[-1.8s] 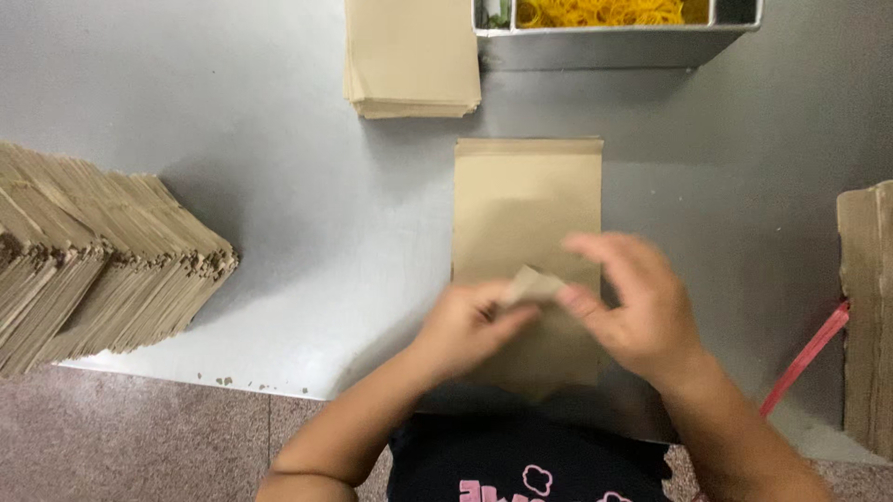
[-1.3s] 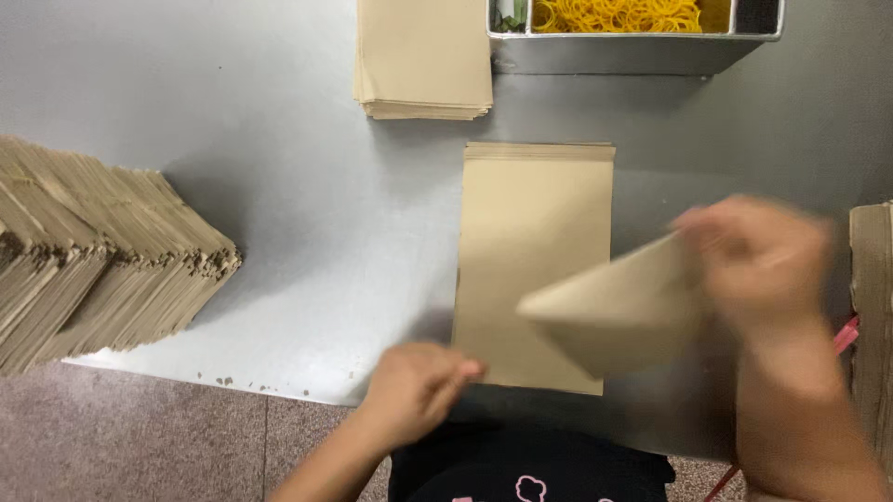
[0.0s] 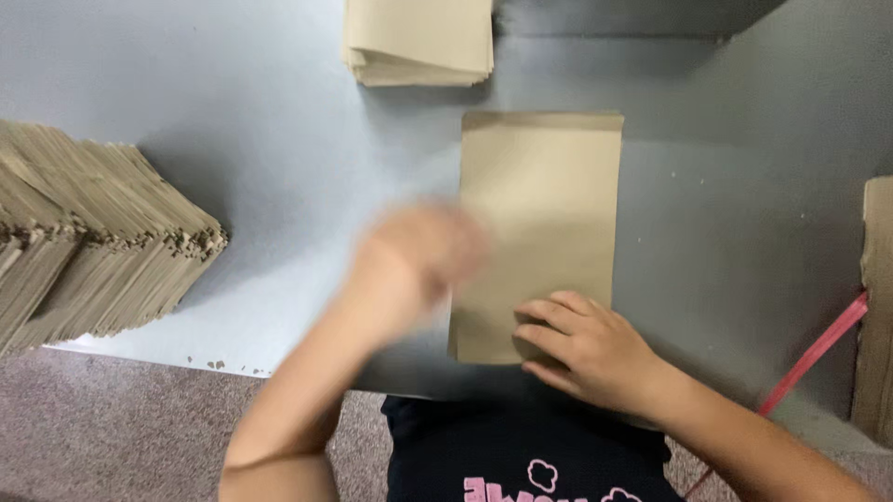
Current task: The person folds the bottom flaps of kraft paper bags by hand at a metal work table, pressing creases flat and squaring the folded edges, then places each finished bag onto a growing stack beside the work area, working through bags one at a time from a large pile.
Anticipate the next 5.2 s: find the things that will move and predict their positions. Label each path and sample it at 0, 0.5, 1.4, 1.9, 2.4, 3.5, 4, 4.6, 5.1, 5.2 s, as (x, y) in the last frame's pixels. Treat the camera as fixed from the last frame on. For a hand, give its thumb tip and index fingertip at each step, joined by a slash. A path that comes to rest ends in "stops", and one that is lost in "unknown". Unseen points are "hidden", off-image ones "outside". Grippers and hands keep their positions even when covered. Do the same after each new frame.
kraft paper sheet: (536, 243) (538, 240) (536, 238) (536, 245) (536, 243) (527, 279) (568, 322) (356, 226) stops
kraft paper sheet: hidden hidden hidden hidden hidden (538, 233) (538, 233) (538, 233) (540, 240) (538, 269)
left hand: (464, 261)/(486, 237) (484, 348)/(495, 330) (488, 367)/(492, 351) (487, 354)/(498, 341) (489, 348)/(502, 332) (494, 284)/(495, 269) (497, 331)/(486, 346) (409, 311)/(399, 315) (473, 342)/(491, 315) (478, 334)/(483, 319)
right hand: (532, 369)/(521, 335) (539, 371)/(519, 325) (542, 370)/(520, 322) (563, 90)/(575, 50) (534, 129)/(539, 108) (574, 265)/(569, 241) (594, 249)/(606, 252) (533, 372)/(527, 336) (540, 379)/(537, 367) (569, 383)/(565, 363)

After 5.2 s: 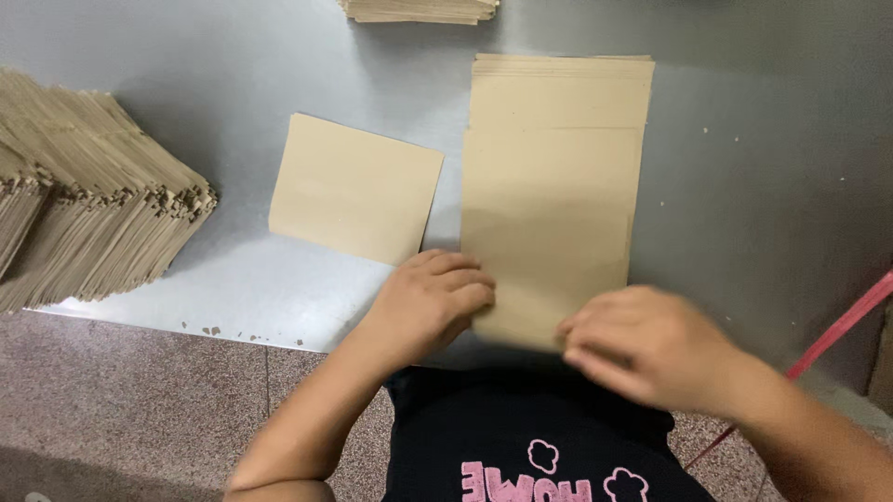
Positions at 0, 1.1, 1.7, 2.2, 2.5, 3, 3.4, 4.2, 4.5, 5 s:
kraft paper sheet: (548, 237) (541, 198) (544, 197) (544, 196) (524, 239) (523, 204) (522, 196) (529, 197) (525, 195) (357, 174)
kraft paper sheet: hidden hidden hidden hidden (464, 121) (530, 298) stops
left hand: (482, 305)/(487, 289) (492, 309)/(482, 269) (530, 340)/(506, 285) (492, 304)/(486, 245) (468, 287)/(476, 271) (482, 247)/(435, 180) (485, 224)/(467, 192) (463, 266)/(462, 203) (492, 262)/(509, 231) (372, 257)/(382, 236)
right hand: (575, 355)/(571, 335) (545, 351)/(530, 304) (532, 341)/(526, 295) (542, 316)/(541, 294) (577, 372)/(560, 312) (595, 249)/(621, 183) (587, 235)/(603, 177) (605, 289)/(605, 266) (546, 352)/(543, 293) (550, 347)/(568, 265)

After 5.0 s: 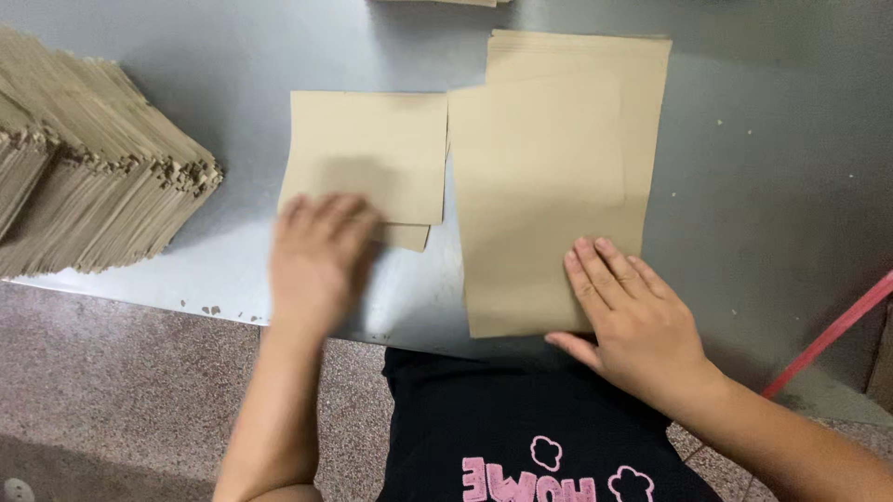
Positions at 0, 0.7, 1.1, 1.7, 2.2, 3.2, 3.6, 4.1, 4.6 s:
kraft paper sheet: (541, 209) (537, 200) (546, 195) stops
left hand: (376, 244)/(387, 223) (522, 323)/(545, 294) (516, 299)/(529, 279) (507, 307)/(518, 286) (511, 307)/(507, 290) (503, 310)/(511, 288) (498, 308)/(499, 293) (478, 305)/(490, 286) (530, 293)/(511, 269)
right hand: (551, 339)/(573, 258) (557, 325)/(557, 288) (587, 303)/(572, 280) (569, 303)/(561, 284) (561, 323)/(558, 294) (564, 301)/(563, 275) (563, 301)/(563, 275) (572, 321)/(558, 283) (550, 314)/(562, 286)

